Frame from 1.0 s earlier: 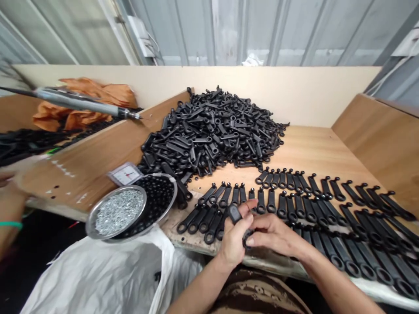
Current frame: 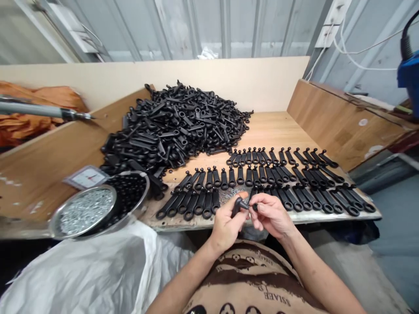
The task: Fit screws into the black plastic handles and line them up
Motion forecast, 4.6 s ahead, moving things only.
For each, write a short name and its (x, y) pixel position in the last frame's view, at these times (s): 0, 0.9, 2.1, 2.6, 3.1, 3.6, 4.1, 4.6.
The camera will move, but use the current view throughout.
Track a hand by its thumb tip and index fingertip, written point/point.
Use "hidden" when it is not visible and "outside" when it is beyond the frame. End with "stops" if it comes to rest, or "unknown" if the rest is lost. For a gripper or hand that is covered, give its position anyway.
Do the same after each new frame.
black plastic handle: (237, 208) (247, 200) (222, 161) stops
black plastic handle: hidden hidden hidden hidden (214, 132) (144, 221) (149, 218) (200, 186)
small black knob: (255, 207) (253, 192) (220, 153) (220, 153) hidden hidden hidden hidden
left hand: (246, 210)/(247, 197) (247, 198)/(248, 181) unknown
right hand: (258, 205)/(251, 203) (255, 189)/(251, 195) (223, 137)/(226, 139) (231, 138)/(232, 138) (215, 138)/(216, 139) (167, 171)/(167, 172) (160, 178)/(161, 177) (214, 177)/(209, 175)

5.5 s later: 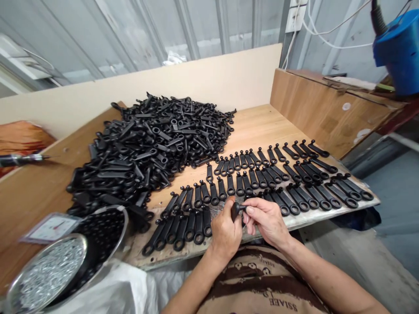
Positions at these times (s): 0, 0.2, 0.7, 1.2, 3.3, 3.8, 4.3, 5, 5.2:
black plastic handle: (235, 211) (236, 214) (239, 216) (234, 202) (202, 175) stops
black plastic handle: hidden hidden hidden hidden hidden (184, 146) (148, 265) (123, 277) (122, 273)
small black knob: (244, 208) (243, 211) (242, 214) (224, 202) (200, 167) hidden hidden hidden hidden
left hand: (234, 213)/(235, 199) (232, 218)/(236, 203) (233, 219)/(232, 203) (225, 206)/(231, 202) unknown
right hand: (247, 210)/(242, 207) (246, 211)/(240, 211) (244, 211)/(239, 215) (224, 204)/(223, 210) (208, 147)/(208, 146) (184, 154)/(181, 148) (132, 210)/(133, 215) (144, 205)/(152, 201) (143, 203)/(147, 202)

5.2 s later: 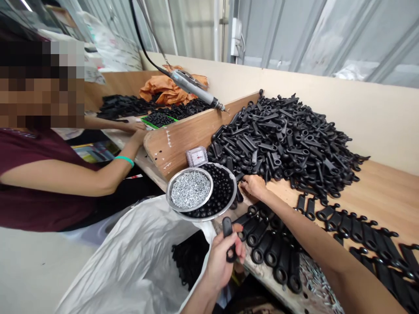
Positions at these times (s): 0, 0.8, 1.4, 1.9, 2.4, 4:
black plastic handle: (229, 240) (327, 277) (342, 287) (356, 293) (358, 283) (293, 193)
small black knob: hidden (358, 274) (374, 301) outside (400, 313) hidden
left hand: (236, 232)/(241, 235) (379, 304)/(357, 288) (401, 309)/(374, 284) outside/(402, 293) (388, 301)/(393, 280) (265, 213)/(248, 193)
right hand: (245, 184)/(244, 184) (389, 303)/(380, 297) outside outside outside (298, 181)/(299, 185)

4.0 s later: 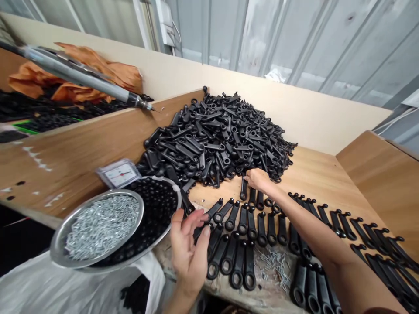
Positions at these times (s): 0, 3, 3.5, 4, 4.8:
black plastic handle: hidden hidden (290, 175) (235, 272) (168, 281)
right hand: (246, 177)/(248, 180) (274, 181)/(269, 180) (296, 164)/(293, 165) (244, 264)/(238, 267) (198, 192)/(195, 188)

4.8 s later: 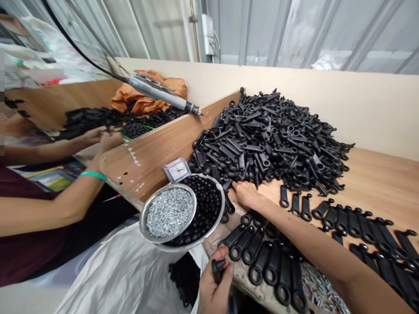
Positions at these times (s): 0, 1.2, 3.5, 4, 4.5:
black plastic handle: (218, 271) (238, 281) hidden (293, 307) (337, 276)
left hand: (232, 262)/(226, 251) (255, 282)/(248, 263) unknown
right hand: (238, 192)/(234, 187) (254, 203)/(254, 201) unknown

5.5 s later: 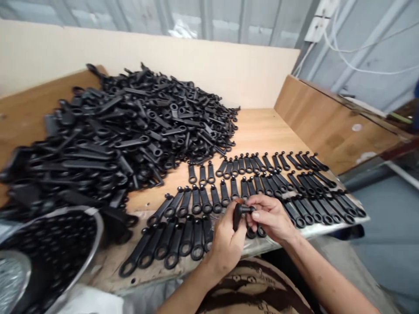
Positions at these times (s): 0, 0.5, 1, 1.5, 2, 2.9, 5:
black plastic handle: (237, 216) (281, 220) (278, 220) (275, 225) (237, 215) (174, 180) (184, 204)
small black knob: (252, 209) (295, 217) (290, 218) (286, 222) (247, 204) hidden hidden
left hand: (243, 217)/(245, 204) (275, 225)/(278, 209) (270, 224)/(269, 205) (266, 227)/(268, 207) (249, 218)/(236, 193) (136, 252)/(138, 235) unknown
right hand: (253, 215)/(248, 206) (298, 218)/(288, 214) (295, 220)/(287, 217) (289, 221)/(280, 220) (244, 207)/(237, 202) (177, 167)/(180, 167) (235, 229)/(230, 223)

